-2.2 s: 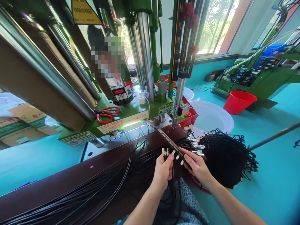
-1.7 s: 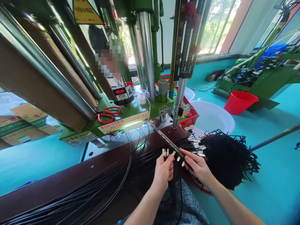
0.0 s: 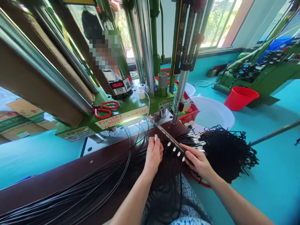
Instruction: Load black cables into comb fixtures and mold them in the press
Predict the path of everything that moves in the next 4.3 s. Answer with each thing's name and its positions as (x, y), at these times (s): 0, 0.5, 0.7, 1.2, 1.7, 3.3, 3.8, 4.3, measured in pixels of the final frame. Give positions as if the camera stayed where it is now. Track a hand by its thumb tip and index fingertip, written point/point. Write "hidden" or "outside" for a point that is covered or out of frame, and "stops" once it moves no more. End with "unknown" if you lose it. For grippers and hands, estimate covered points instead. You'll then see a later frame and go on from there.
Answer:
metal comb fixture bar: (170, 137) (169, 140) (169, 141) (169, 142) (167, 144) (145, 140) stops
bunch of black cables with plugs: (166, 167) (164, 167) (163, 168) (163, 168) (162, 172) (151, 159) stops
bunch of black cables with plugs: (131, 153) (131, 153) (131, 153) (131, 153) (131, 153) (131, 132) (129, 132) (125, 132)
left hand: (163, 138)/(161, 144) (167, 142)/(161, 146) (166, 143)/(160, 147) (160, 138)/(159, 147) (158, 141)/(155, 149) (134, 131)/(130, 127) unknown
right hand: (185, 151)/(179, 145) (184, 152)/(178, 146) (183, 154)/(177, 146) (184, 152)/(178, 147) (182, 156)/(176, 149) unknown

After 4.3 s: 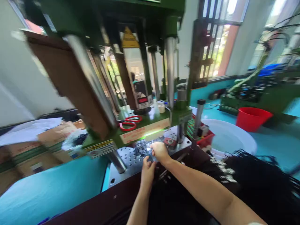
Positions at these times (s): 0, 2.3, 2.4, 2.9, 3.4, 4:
metal comb fixture bar: (167, 171) (167, 171) (167, 171) (167, 171) (167, 171) (173, 160)
metal comb fixture bar: (145, 149) (151, 145) (152, 149) (164, 153) (165, 157) (160, 161)
bunch of black cables with plugs: (176, 193) (176, 193) (176, 193) (176, 193) (176, 193) (186, 188)
bunch of black cables with plugs: (150, 161) (168, 176) (171, 185) (68, 212) (93, 178) (102, 176)
left hand: (157, 160)/(150, 156) (168, 165)/(170, 173) (172, 176)/(175, 188) (28, 199)/(27, 212) (87, 174)/(80, 178) (196, 208)/(192, 203)
right hand: (148, 144)/(147, 148) (165, 134)/(164, 137) (166, 135)/(166, 138) (176, 139)/(176, 142) (183, 149)/(178, 150) (188, 146)/(183, 146)

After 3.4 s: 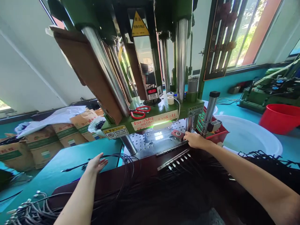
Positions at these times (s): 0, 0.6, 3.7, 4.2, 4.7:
metal comb fixture bar: (174, 159) (179, 150) hidden hidden hidden
bunch of black cables with plugs: (187, 178) (190, 178) (168, 154) stops
bunch of black cables with plugs: (110, 156) (118, 156) stops
left hand: (106, 152)/(101, 154) (196, 194)/(194, 190) (154, 132)/(156, 132) (157, 133)/(159, 132) (159, 132)/(159, 129)
right hand: (190, 142)/(185, 143) (196, 140)/(191, 140) (161, 128)/(160, 127) (158, 130)/(158, 129) (160, 130)/(160, 131)

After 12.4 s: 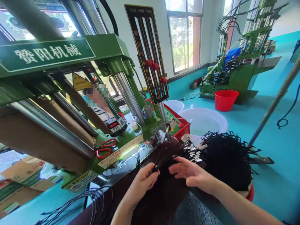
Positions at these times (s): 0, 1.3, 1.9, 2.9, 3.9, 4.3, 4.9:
metal comb fixture bar: hidden hidden hidden hidden (147, 160) (165, 156) (166, 156)
bunch of black cables with plugs: (157, 167) (172, 166) (177, 151) (181, 179) (161, 190) (167, 197) (174, 192)
left hand: (160, 172)/(159, 174) (176, 170)/(176, 171) (177, 151)/(178, 158) (184, 175)/(190, 184) (157, 171)/(163, 174) (167, 168)/(169, 175) (172, 167)/(171, 173)
right hand: (188, 178)/(175, 157) (177, 149)/(171, 145) (184, 131)/(174, 129) (173, 151)/(164, 153) (161, 152)/(157, 153) (176, 165)/(170, 162) (174, 164)/(169, 159)

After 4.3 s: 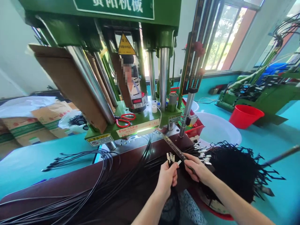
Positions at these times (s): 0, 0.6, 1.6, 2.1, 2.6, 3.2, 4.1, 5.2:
metal comb fixture bar: (175, 148) (177, 147) (178, 146) (172, 149) (172, 151) (169, 154) (168, 157) (171, 156)
bunch of black cables with plugs: (172, 184) (180, 182) (168, 179) (175, 183) (171, 183) (173, 182) (169, 187) (168, 184)
left hand: (179, 159)/(177, 166) (183, 159)/(180, 165) (168, 153)/(170, 158) (179, 158)/(174, 164) (168, 156)/(169, 165) (172, 157)/(171, 168) (166, 157)/(165, 169) (161, 159)/(162, 164)
right hand: (186, 159)/(179, 155) (185, 158)/(179, 152) (188, 157)/(182, 150) (184, 161)/(178, 154) (185, 161)/(178, 155) (182, 164)/(176, 157) (182, 167)/(175, 159) (184, 164)/(177, 158)

